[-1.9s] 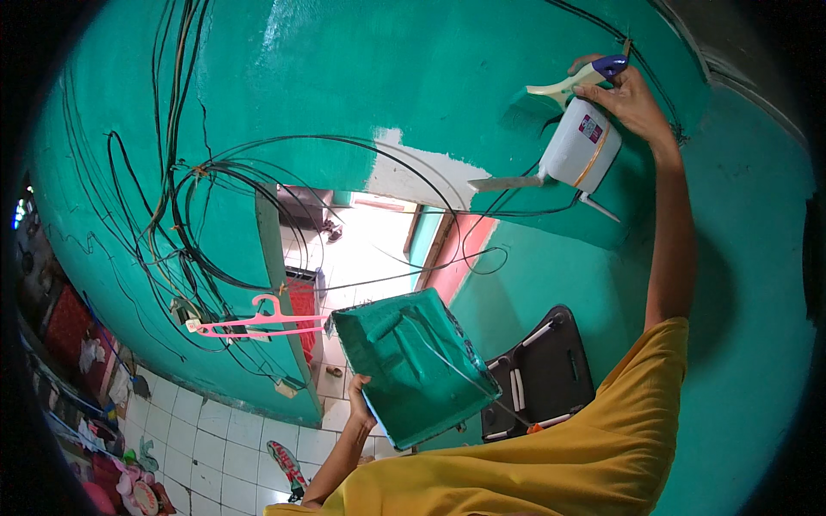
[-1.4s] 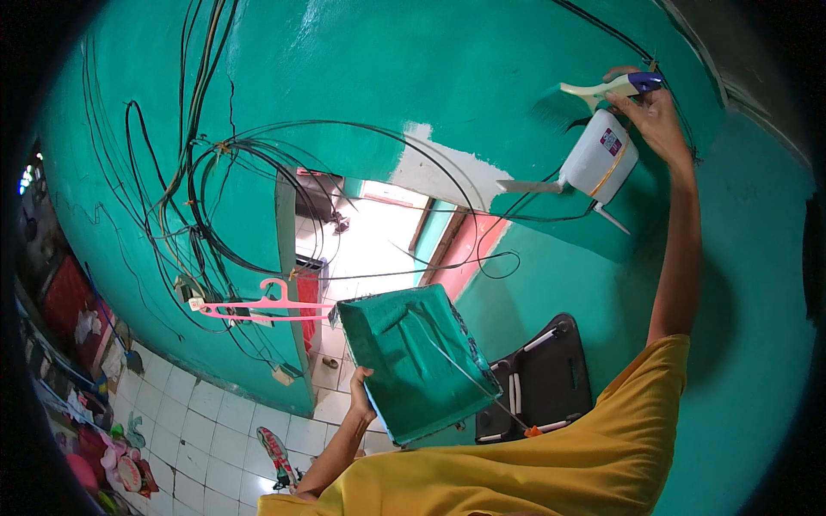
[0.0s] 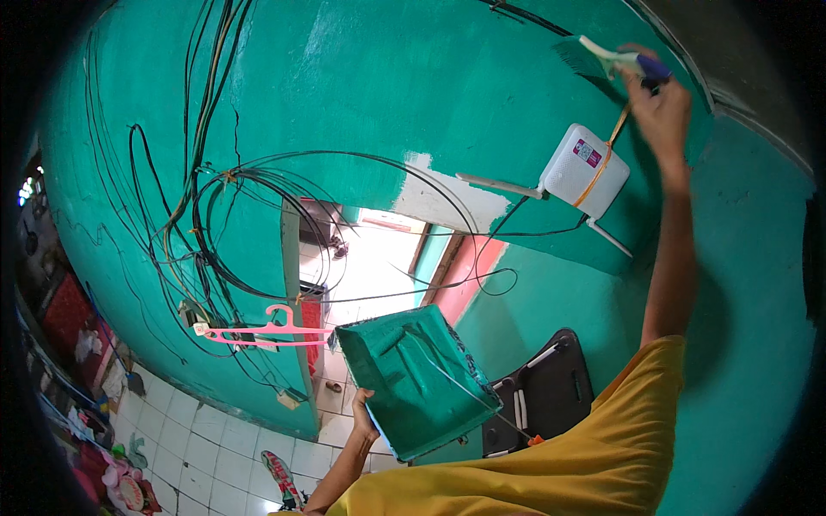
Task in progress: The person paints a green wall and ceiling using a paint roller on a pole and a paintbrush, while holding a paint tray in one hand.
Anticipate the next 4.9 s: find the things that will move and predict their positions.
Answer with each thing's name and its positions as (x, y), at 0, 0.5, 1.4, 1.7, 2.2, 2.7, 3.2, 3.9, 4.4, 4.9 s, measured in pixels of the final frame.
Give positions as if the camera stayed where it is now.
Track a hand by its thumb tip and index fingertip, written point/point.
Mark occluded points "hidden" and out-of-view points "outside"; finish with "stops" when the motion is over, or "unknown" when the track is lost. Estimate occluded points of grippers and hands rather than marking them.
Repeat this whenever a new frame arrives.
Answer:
paintbrush with cream and blue handle: (612, 62) (532, 146) (540, 50) (500, 74) (528, 56) (438, 150) (459, 26) (434, 16) (409, 46) (326, 144)
right hand: (616, 78)/(619, 58) (538, 155)/(542, 139) (553, 51)/(560, 46) (530, 94)/(515, 66) (538, 63)/(538, 49) (455, 171)/(441, 143) (480, 63)/(468, 40) (452, 52)/(435, 28) (416, 40)/(429, 31) (348, 151)/(335, 134)

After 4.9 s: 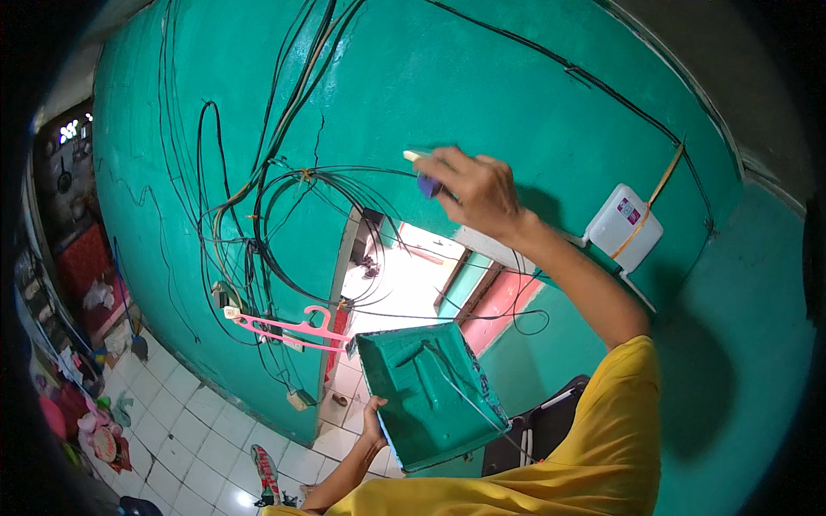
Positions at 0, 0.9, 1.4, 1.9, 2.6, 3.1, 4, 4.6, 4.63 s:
paintbrush with cream and blue handle: (419, 168) (413, 66) (403, 73) (423, 57) (474, 54) (449, 396) (479, 440) (500, 428) (502, 428)
green paint tray with small roller: (427, 395) (425, 394) (424, 392) (423, 393) (423, 393) (411, 401) (420, 403) stops
left hand: (384, 400)/(400, 397) (381, 400)/(396, 397) (379, 399)/(396, 396) (379, 399)/(394, 396) (375, 399)/(392, 397) (367, 402)/(385, 401) (370, 413)/(382, 410) (375, 408)/(387, 403) (376, 408)/(387, 403)
right hand: (437, 179)/(429, 161) (432, 88)/(418, 65) (420, 96)/(395, 80) (436, 85)/(415, 68) (478, 64)/(493, 66) (462, 401)/(459, 392) (491, 444)/(493, 438) (531, 423)/(528, 420) (531, 423)/(529, 420)

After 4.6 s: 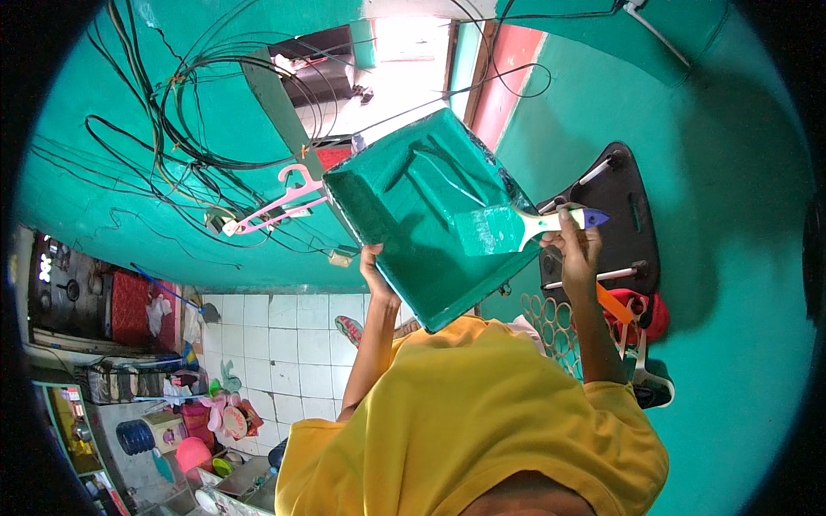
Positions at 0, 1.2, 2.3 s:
paintbrush with cream and blue handle: (529, 226) (481, 263) (474, 34)
left hand: (378, 246)/(392, 232) (388, 248)/(402, 233) (390, 233)/(405, 219)
right hand: (563, 216)/(560, 210) (495, 268)/(495, 257) (502, 59)/(510, 30)

